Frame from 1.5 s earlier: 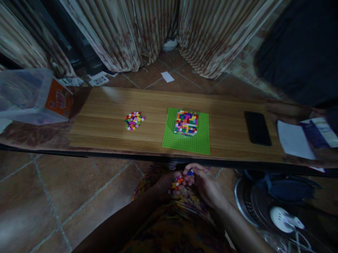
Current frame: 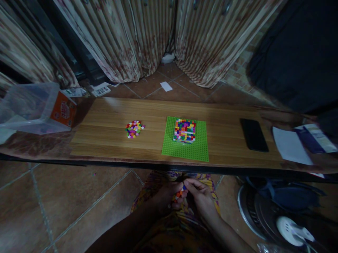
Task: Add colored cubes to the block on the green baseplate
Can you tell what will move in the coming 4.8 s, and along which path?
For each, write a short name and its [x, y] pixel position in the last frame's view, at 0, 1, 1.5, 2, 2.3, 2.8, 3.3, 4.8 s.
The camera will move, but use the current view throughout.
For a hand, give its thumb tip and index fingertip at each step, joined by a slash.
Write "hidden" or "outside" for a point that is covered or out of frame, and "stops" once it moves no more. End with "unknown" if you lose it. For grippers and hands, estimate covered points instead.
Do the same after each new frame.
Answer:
right hand: [186, 181]/[184, 186] [189, 128]/[188, 129] [187, 128]/[187, 129] [192, 129]/[190, 129] [191, 132]/[187, 128] [190, 132]/[186, 128] [198, 131]/[197, 130] [192, 122]/[193, 119]

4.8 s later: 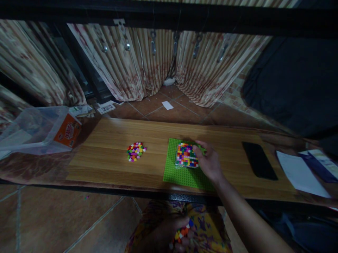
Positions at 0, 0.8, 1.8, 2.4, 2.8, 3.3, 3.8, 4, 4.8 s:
handful of small colored cubes: [182, 234] [183, 230] [184, 232] [185, 229] [182, 230] [182, 232] [184, 230] [183, 228] [181, 226]
small blue cube: [191, 223] [191, 222] [188, 218] [202, 169] [196, 151] hidden hidden hidden hidden
left hand: [190, 218]/[192, 230] [189, 217]/[193, 229] [187, 215]/[189, 224] [189, 218]/[193, 227] [188, 217]/[193, 227] [190, 215]/[194, 227] [188, 216]/[193, 226] [187, 218]/[190, 226] [185, 211]/[187, 216]
right hand: [195, 147]/[195, 143] [191, 147]/[190, 144] [193, 218]/[186, 216] [207, 173]/[203, 171] [198, 152]/[196, 153] [194, 150]/[196, 143] [194, 150]/[194, 145] [202, 150]/[202, 144] outside/[181, 249]

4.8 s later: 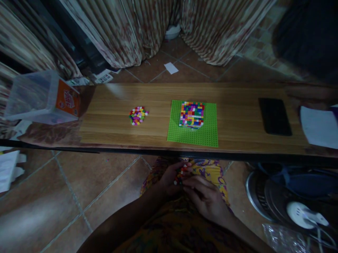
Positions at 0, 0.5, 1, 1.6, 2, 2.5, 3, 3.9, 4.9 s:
handful of small colored cubes: [182, 174] [187, 168] [187, 169] [186, 171] stops
small white cube: [175, 183] [189, 162] [205, 138] [203, 108] [206, 107] [202, 104] hidden hidden hidden
right hand: [188, 190]/[182, 186] [180, 185]/[178, 188] [207, 141]/[202, 140] [204, 110]/[201, 112] [207, 107]/[206, 110] [201, 105]/[201, 106] [212, 108]/[209, 108] [195, 176]/[192, 174] [214, 119]/[214, 118]

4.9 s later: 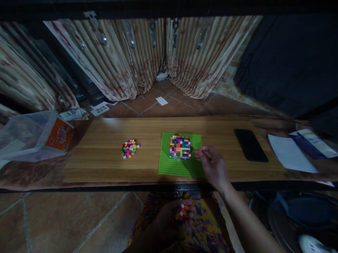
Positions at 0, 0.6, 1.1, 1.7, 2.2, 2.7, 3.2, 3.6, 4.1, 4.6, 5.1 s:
small orange cube: [200, 150] [189, 145] [189, 145] [188, 144] hidden hidden hidden hidden hidden hidden hidden
small red cube: hidden hidden hidden hidden hidden hidden hidden [194, 170] [185, 143] stops
right hand: [199, 153]/[200, 151] [189, 146]/[189, 144] [189, 145]/[190, 144] [189, 144]/[190, 144] [195, 157]/[195, 156] [192, 212]/[184, 205] [190, 211]/[184, 210] [196, 173]/[194, 171] [187, 144]/[186, 143] [186, 144]/[186, 144] [186, 142]/[188, 140]

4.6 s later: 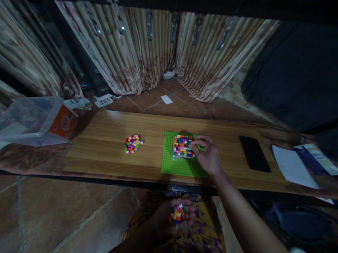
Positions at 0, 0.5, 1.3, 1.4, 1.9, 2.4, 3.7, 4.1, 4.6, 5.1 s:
handful of small colored cubes: [177, 214] [178, 214] [178, 213] [178, 213] [179, 214] [179, 216] [180, 224] [181, 219] stops
small pale pink cube: hidden hidden hidden hidden hidden [181, 206] hidden [195, 206] [197, 174] [191, 143]
left hand: [182, 200]/[190, 203] [182, 200]/[190, 204] [181, 201]/[188, 204] [181, 200]/[188, 204] [182, 199]/[188, 204] [181, 199]/[188, 206] [189, 214]/[189, 224] [187, 211]/[190, 218] [186, 210]/[188, 218] [184, 209]/[187, 217]
right hand: [191, 145]/[191, 145] [191, 143]/[193, 142] [200, 145]/[200, 144] [204, 152]/[203, 151] [191, 212]/[184, 205] [184, 209]/[181, 206] [191, 215]/[189, 222] [197, 208]/[192, 201] [202, 177]/[198, 174] [191, 144]/[190, 144]

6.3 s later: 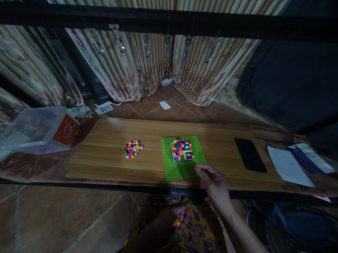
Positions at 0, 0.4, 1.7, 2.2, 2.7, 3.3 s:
small magenta cube: [186, 210] [185, 209] [193, 157] [184, 147] hidden hidden
right hand: [196, 169]/[194, 168] [187, 207]/[180, 211] [193, 161]/[191, 158] [185, 148]/[181, 148] [189, 145]/[189, 142] [185, 144]/[185, 140]

